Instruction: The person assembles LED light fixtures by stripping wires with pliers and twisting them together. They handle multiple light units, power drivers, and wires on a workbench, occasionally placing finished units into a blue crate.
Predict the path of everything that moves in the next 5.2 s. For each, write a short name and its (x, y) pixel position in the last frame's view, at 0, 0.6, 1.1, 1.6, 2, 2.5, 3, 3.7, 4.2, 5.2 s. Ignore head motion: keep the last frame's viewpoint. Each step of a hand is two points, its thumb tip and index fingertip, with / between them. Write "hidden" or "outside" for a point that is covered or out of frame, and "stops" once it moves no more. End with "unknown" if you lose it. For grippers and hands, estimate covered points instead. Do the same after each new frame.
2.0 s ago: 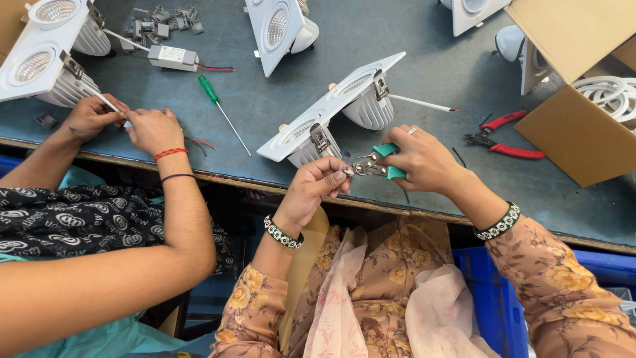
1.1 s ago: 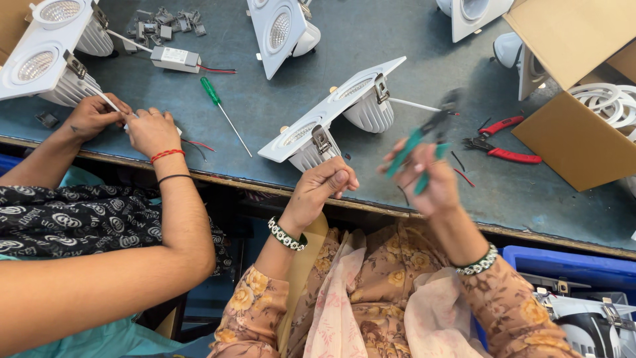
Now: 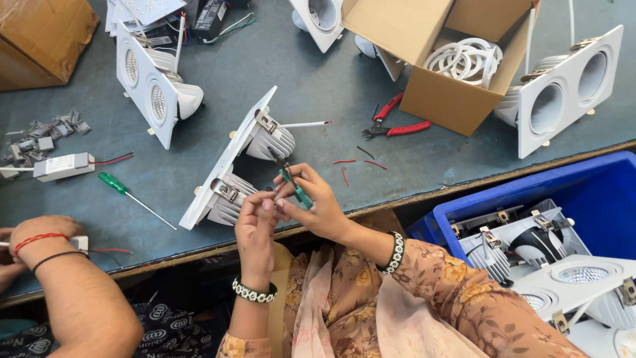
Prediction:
green-handled wire stripper: (289, 179) (304, 165) (310, 188) (301, 186) (300, 188) (307, 191) (303, 195) (334, 159) (336, 162) (386, 143)
white light fixture cable: (304, 124) (304, 124) (304, 124) (304, 124) (304, 124) (304, 124) (304, 124) (304, 124) (304, 124) (308, 155)
left hand: (269, 203)/(271, 199) (279, 198)/(277, 196) (270, 197)/(271, 192) (271, 198)/(271, 193) (274, 200)/(274, 194) (273, 200)/(273, 194) (272, 200)/(274, 204) (275, 201)/(270, 197) (252, 204)/(244, 198) (317, 153)/(316, 151)
right hand: (280, 203)/(281, 197) (287, 192)/(290, 189) (323, 191)/(313, 183) (319, 198)/(299, 182) (313, 199)/(295, 183) (303, 207)/(309, 195) (304, 209)/(307, 202) (330, 176)/(344, 173) (331, 183)/(338, 169) (375, 141)/(370, 131)

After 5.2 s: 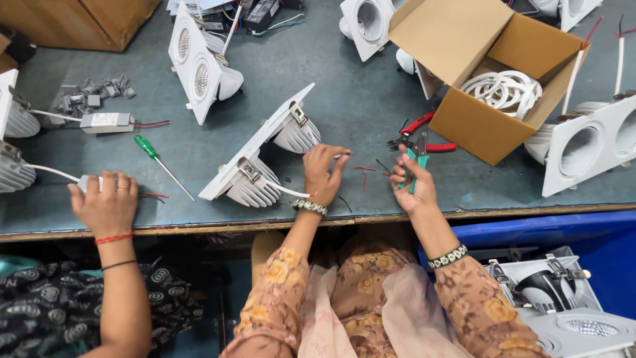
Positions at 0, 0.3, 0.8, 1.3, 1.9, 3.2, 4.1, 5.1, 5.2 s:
green-handled wire stripper: (416, 159) (399, 145) (382, 157) (378, 163) (380, 154) (381, 151) (380, 158) (370, 174) (369, 175)
white light fixture cable: (338, 156) (323, 146) (317, 146) (318, 154) (319, 156) (320, 155) (322, 159) (332, 160) (332, 161)
left hand: (347, 156)/(346, 154) (342, 161)/(342, 157) (343, 171)/(340, 167) (344, 168)/(343, 166) (344, 172)/(341, 169) (352, 187)/(346, 174) (337, 177)/(335, 174) (343, 176)/(343, 174) (342, 176)/(343, 174)
right hand: (406, 155)/(403, 145) (372, 159)/(381, 138) (356, 171)/(368, 151) (354, 174)/(366, 155) (353, 172)/(362, 149) (355, 172)/(364, 147) (376, 160)/(370, 175) (386, 189)/(378, 171) (385, 189)/(377, 169)

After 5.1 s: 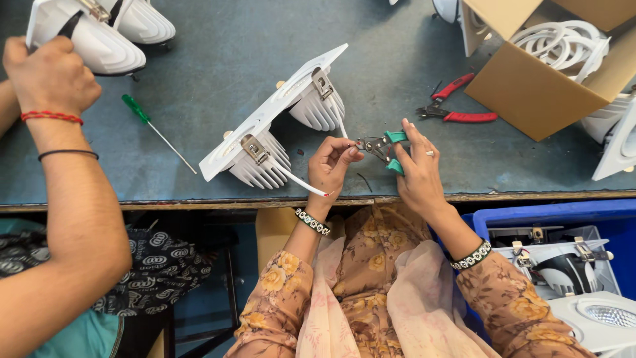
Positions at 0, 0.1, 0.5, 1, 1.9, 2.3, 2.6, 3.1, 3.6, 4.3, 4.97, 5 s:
green-handled wire stripper: (385, 148) (383, 149) (384, 149) (385, 153) (388, 157) (382, 160) (378, 164) (424, 131) (398, 130) (410, 118) (415, 113) (411, 116)
white light fixture cable: (343, 129) (342, 130) (341, 128) (341, 129) (341, 127) (339, 123) (339, 123) (341, 123) (344, 126) (342, 117) (343, 110) (342, 112)
left hand: (354, 150)/(354, 147) (354, 150)/(354, 147) (351, 149)/(351, 147) (352, 150)/(352, 148) (355, 149)/(355, 145) (353, 145)/(357, 144) (351, 145)/(356, 145) (360, 149)/(358, 146) (364, 152)/(362, 149) (372, 150)/(371, 141) (361, 139)/(360, 142) (360, 140)/(360, 143)
right hand: (401, 166)/(395, 145) (400, 166)/(394, 143) (400, 164)/(394, 141) (401, 161)/(392, 143) (388, 167)/(399, 163) (379, 178)/(373, 175) (380, 178)/(360, 174) (404, 157)/(393, 148) (374, 154)/(373, 143) (382, 147)/(381, 145) (390, 136)/(391, 130) (392, 135)/(394, 126)

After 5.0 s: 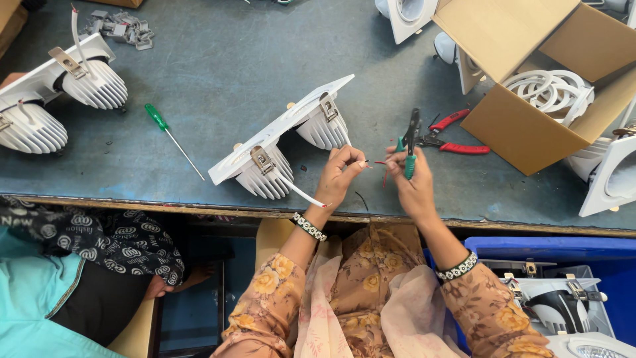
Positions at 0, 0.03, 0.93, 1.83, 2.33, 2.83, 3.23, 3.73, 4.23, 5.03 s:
green-handled wire stripper: (410, 142) (407, 145) (386, 158) (385, 160) (384, 168) (411, 151) (409, 158) stops
white light fixture cable: (347, 138) (347, 139) (352, 144) (350, 141) (353, 137) (353, 139) (352, 143) (357, 144) (355, 149) (350, 146)
left hand: (363, 164)/(362, 167) (362, 165)/(362, 168) (356, 165)/(357, 168) (354, 163)/(357, 165) (361, 158)/(364, 170) (369, 167)/(368, 162) (370, 171)/(366, 169) (372, 183)/(369, 175) (363, 182)/(361, 180) (355, 172)/(355, 171)
right hand: (389, 163)/(390, 157) (391, 162)/(393, 154) (402, 164)/(376, 147) (392, 165)/(394, 159) (381, 180)/(375, 178) (405, 164)/(418, 156) (383, 170)/(380, 160) (382, 182)/(385, 179) (375, 188)/(373, 193) (369, 173)/(362, 170)

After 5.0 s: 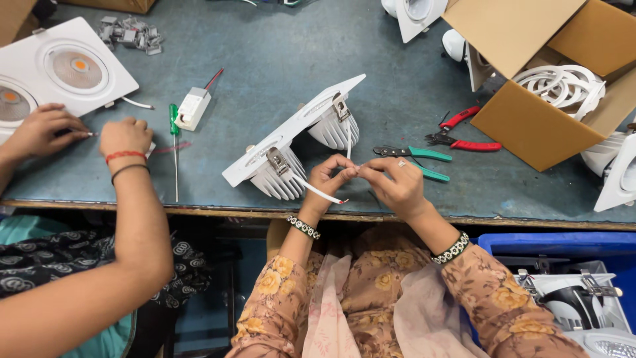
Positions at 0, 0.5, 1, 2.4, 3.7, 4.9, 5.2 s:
left hand: (355, 171)/(354, 170) (359, 172)/(356, 168) (357, 169)/(353, 168) (363, 181)/(359, 176) (362, 180)/(358, 176) stops
right hand: (369, 172)/(362, 170) (368, 171)/(371, 169) (377, 172)/(367, 194) (374, 187)/(368, 192) (369, 181)/(368, 186) (369, 177)/(367, 176) (367, 180)/(369, 178)

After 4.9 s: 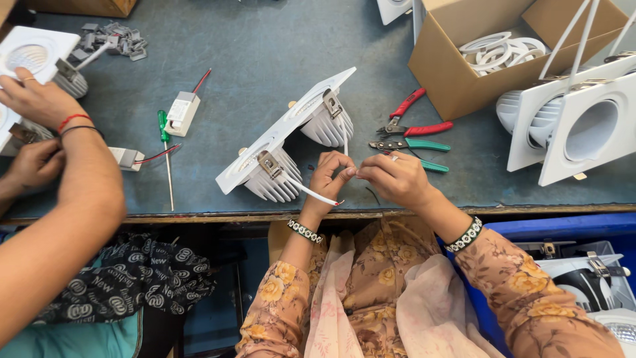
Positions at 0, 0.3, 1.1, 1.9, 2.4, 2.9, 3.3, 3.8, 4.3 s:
right hand: (364, 173)/(362, 172) (363, 176)/(365, 174) (384, 176)/(375, 192) (361, 176)/(362, 172) (359, 174)/(366, 170) (366, 178)/(362, 184) (368, 181)/(368, 170) (359, 176)/(361, 173) (369, 175)/(365, 180)

